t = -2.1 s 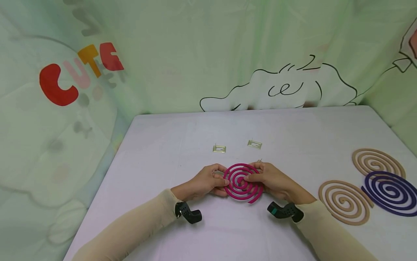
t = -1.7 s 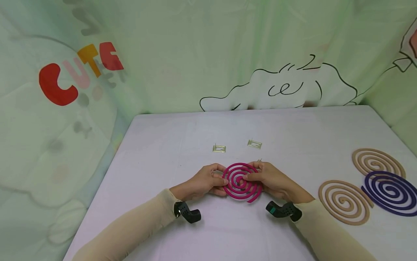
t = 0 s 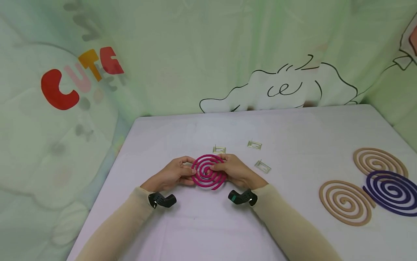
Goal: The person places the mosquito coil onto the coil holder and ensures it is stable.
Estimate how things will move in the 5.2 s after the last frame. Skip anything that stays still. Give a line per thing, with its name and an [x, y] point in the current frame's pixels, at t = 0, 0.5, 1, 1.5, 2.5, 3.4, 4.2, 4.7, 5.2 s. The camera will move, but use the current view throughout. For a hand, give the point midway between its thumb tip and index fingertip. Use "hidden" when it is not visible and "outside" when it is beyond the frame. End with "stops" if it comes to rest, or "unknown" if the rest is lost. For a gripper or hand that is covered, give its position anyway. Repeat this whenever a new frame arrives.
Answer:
magenta mosquito coil: [209, 172] [200, 167] [195, 164] [193, 163] [191, 164] stops
left hand: [207, 168] [199, 164] [194, 162] [192, 160] [190, 157] [187, 152] [202, 140] [224, 144] [227, 149]
right hand: [219, 164] [213, 160] [209, 158] [208, 158] [208, 161] [214, 159] [240, 150] [273, 151] [306, 158]

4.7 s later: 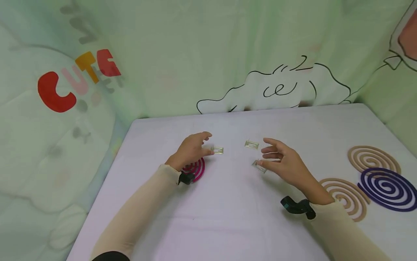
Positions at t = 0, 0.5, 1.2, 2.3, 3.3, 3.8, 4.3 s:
small metal coil holder: [218, 150] [218, 151] [219, 155] [233, 176] [237, 179] [240, 183] [243, 184]
tan mosquito coil: [343, 199] [343, 199] [343, 199] [343, 199] [339, 202] [328, 199] [316, 195]
left hand: [222, 144] [224, 149] [227, 153] [240, 174] [243, 179] [247, 184] [250, 186]
right hand: [269, 150] [301, 156] [342, 170] [342, 185] [348, 190] unknown

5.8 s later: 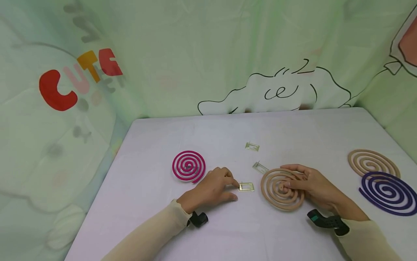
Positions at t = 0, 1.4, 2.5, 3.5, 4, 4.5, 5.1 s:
tan mosquito coil: [283, 189] [261, 184] [251, 184] [247, 184] stops
right hand: [292, 175] [270, 172] [260, 171] [255, 171] stops

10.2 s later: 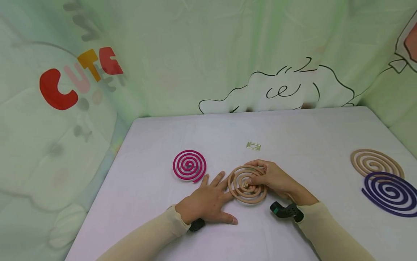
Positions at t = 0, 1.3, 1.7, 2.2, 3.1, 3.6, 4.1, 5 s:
right hand: [256, 173] [256, 174] [255, 173] [259, 173] [268, 183] stops

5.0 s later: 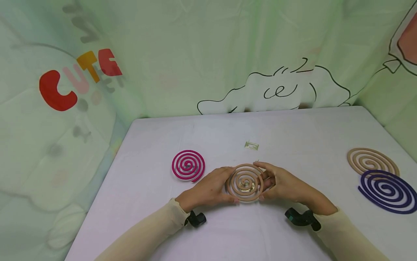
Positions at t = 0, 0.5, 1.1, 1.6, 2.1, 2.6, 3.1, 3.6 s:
small metal coil holder: [246, 186] [246, 186] [246, 185] [244, 183] [242, 181] stops

